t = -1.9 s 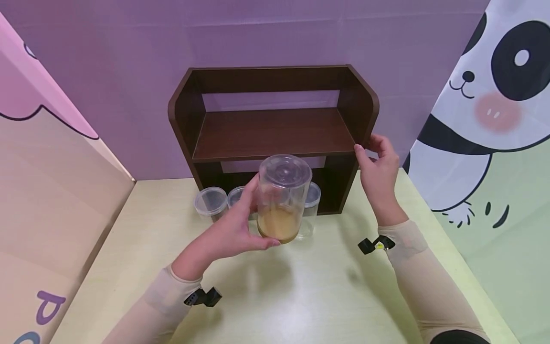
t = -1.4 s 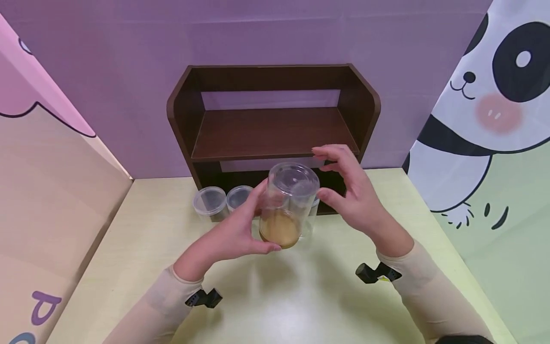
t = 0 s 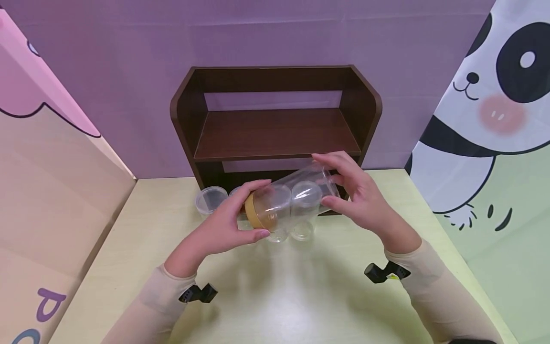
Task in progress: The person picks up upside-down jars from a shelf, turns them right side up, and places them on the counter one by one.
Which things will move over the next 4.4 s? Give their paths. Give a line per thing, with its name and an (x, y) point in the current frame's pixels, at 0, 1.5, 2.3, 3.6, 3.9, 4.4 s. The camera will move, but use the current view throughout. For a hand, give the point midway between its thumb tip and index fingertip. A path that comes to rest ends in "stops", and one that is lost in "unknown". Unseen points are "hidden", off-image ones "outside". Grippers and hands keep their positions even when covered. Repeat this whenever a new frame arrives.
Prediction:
clear plastic jar with tan lid: (290, 197) (281, 202) (277, 218) (296, 217) (305, 214) (334, 202)
left hand: (263, 206) (254, 184) (275, 198) (194, 144) (180, 135) (186, 139)
right hand: (307, 177) (297, 219) (277, 227) (296, 216) (305, 213) (333, 200)

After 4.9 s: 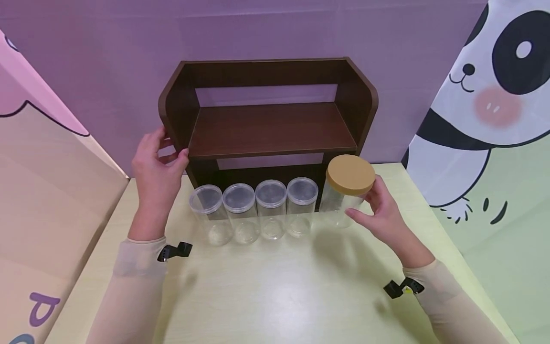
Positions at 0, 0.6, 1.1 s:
clear plastic jar with tan lid: (345, 191) (338, 201) (334, 208)
right hand: (342, 192) (334, 200) (330, 208)

